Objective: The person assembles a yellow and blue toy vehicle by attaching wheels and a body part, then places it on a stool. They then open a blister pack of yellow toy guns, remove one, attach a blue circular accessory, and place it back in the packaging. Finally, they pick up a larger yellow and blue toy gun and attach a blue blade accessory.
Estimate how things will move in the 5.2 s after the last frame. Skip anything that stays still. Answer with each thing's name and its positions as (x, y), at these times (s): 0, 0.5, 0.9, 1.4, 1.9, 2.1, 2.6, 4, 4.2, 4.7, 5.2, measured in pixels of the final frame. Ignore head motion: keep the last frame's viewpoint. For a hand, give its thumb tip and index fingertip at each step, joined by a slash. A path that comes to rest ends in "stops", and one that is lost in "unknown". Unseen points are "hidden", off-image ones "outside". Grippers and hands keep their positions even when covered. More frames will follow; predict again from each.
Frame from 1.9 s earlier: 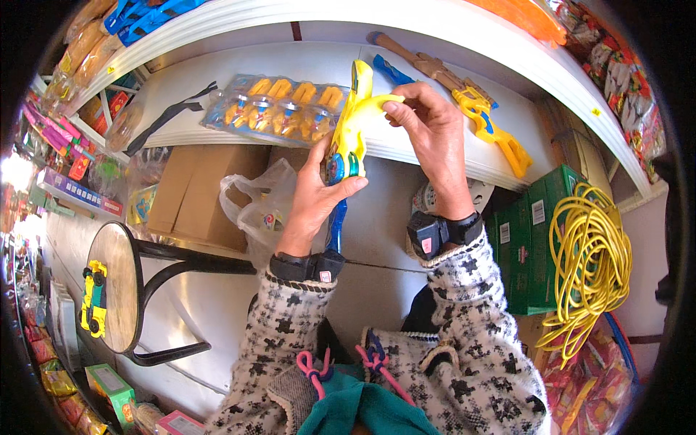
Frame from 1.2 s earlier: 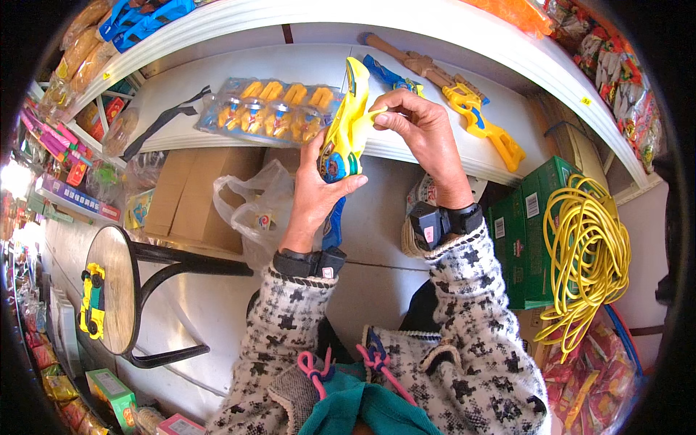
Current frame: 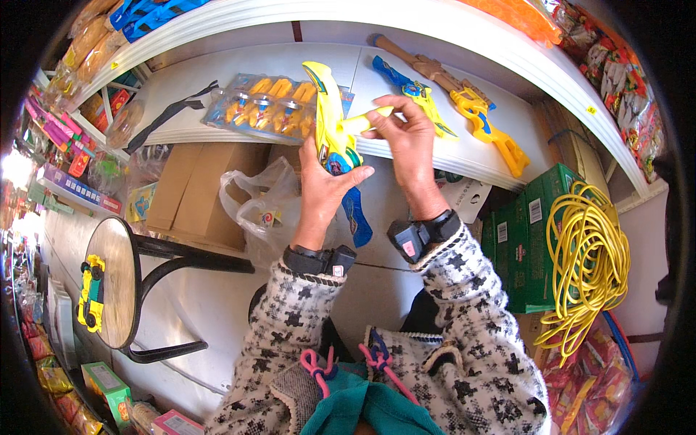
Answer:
yellow and blue toy sword: (343, 160) (348, 172) (354, 176) (358, 184) (354, 178) (352, 176) (352, 182) (337, 190) (348, 207) (345, 206) (315, 121)
small curved yellow plastic handle piece: (367, 120) (358, 124) (370, 145) (370, 118) (354, 127) (358, 132) hidden hidden hidden hidden (356, 144)
left hand: (369, 171)/(326, 130) (331, 152)/(341, 134) (354, 164)/(346, 140) (360, 170)/(353, 148) (344, 156)/(342, 139) (337, 153)/(336, 134) (337, 158)/(334, 137) (297, 148)/(317, 142) (321, 158)/(342, 159) (337, 166)/(359, 170) (336, 158)/(338, 133)
right hand: (369, 114)/(375, 102) (370, 121)/(364, 109) (387, 135)/(375, 129) (382, 120)/(381, 103) (370, 127)/(368, 126) (373, 121)/(365, 125) (359, 155)/(357, 146) (372, 159)/(356, 153) (370, 160)/(346, 135) (365, 178)/(344, 163) (350, 172)/(349, 158)

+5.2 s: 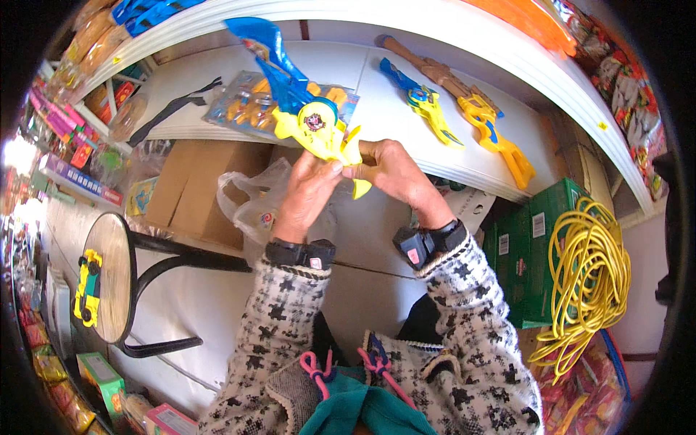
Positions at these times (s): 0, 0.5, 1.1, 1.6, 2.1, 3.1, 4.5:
small curved yellow plastic handle piece: (352, 147) (360, 132) (355, 137) (361, 125) (343, 138) hidden (353, 154)
left hand: (331, 159)/(336, 135) (310, 148)/(325, 131) (317, 148)/(340, 133) stops
right hand: (344, 174)/(345, 160) (354, 149)/(356, 134) (361, 148)/(354, 123) (356, 128)/(360, 110) (343, 154)/(349, 145) (344, 161)/(347, 150) (355, 150)/(358, 140)

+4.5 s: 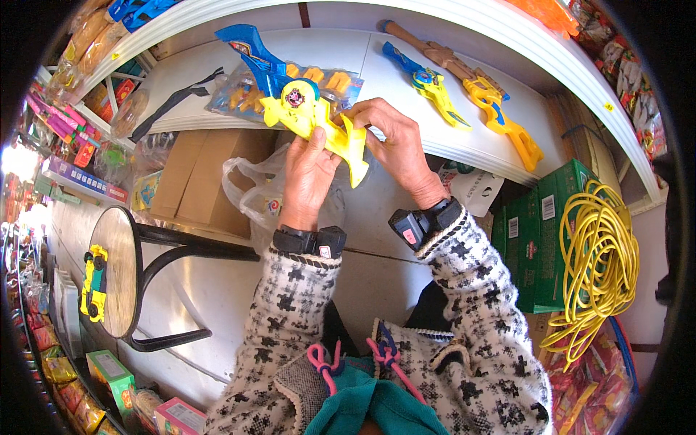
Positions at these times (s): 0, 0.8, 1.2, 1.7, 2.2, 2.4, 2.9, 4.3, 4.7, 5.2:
yellow and blue toy sword: (298, 100) (335, 100) (336, 104) (315, 101) (325, 104) (329, 103) (324, 106) (319, 112) (320, 111) (313, 110)
small curved yellow plastic handle piece: (353, 135) (372, 90) (368, 92) (464, 81) (440, 97) (429, 104) (404, 122) (387, 166) (381, 177) (379, 175)
yellow and blue toy sword: (428, 83) (428, 83) (428, 83) (428, 83) (427, 82) (413, 81) (386, 70) (363, 96) (347, 104) (341, 102)
left hand: (317, 127)/(324, 108) (322, 134)/(361, 129) (325, 139)/(361, 130) (315, 141)/(334, 116) (323, 138)/(340, 118) (317, 136)/(339, 120) (304, 129)/(345, 115) (305, 128)/(345, 121) (305, 131)/(338, 125) (299, 132)/(335, 117)
right hand: (356, 131)/(359, 121) (369, 101)/(370, 84) (367, 103)/(366, 91) (455, 82)/(465, 76) (435, 119)/(454, 112) (422, 127)/(437, 117) (379, 132)/(395, 122) (378, 147)/(354, 127) (361, 158)/(344, 138) (357, 155)/(340, 148)

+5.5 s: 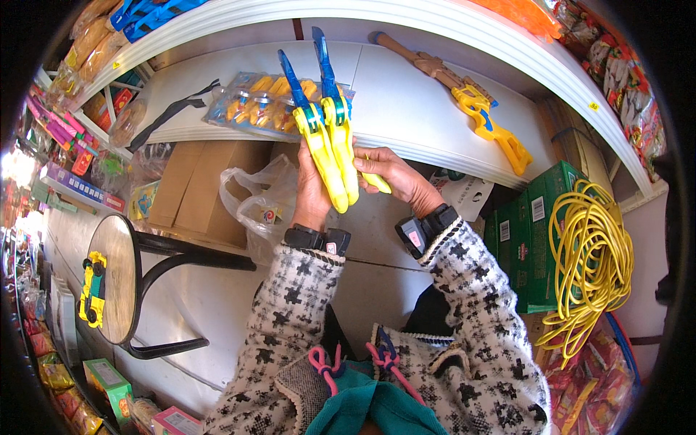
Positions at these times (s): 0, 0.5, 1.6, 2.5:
small curved yellow plastic handle piece: (376, 181) (377, 177) (369, 158) (368, 155)
left hand: (299, 139)/(337, 127) (303, 138)/(328, 123) (300, 140)/(320, 122) (298, 140)/(319, 122)
right hand: (354, 160)/(338, 161) (357, 153)/(343, 158) (346, 161)/(344, 156) (343, 160)/(348, 145)

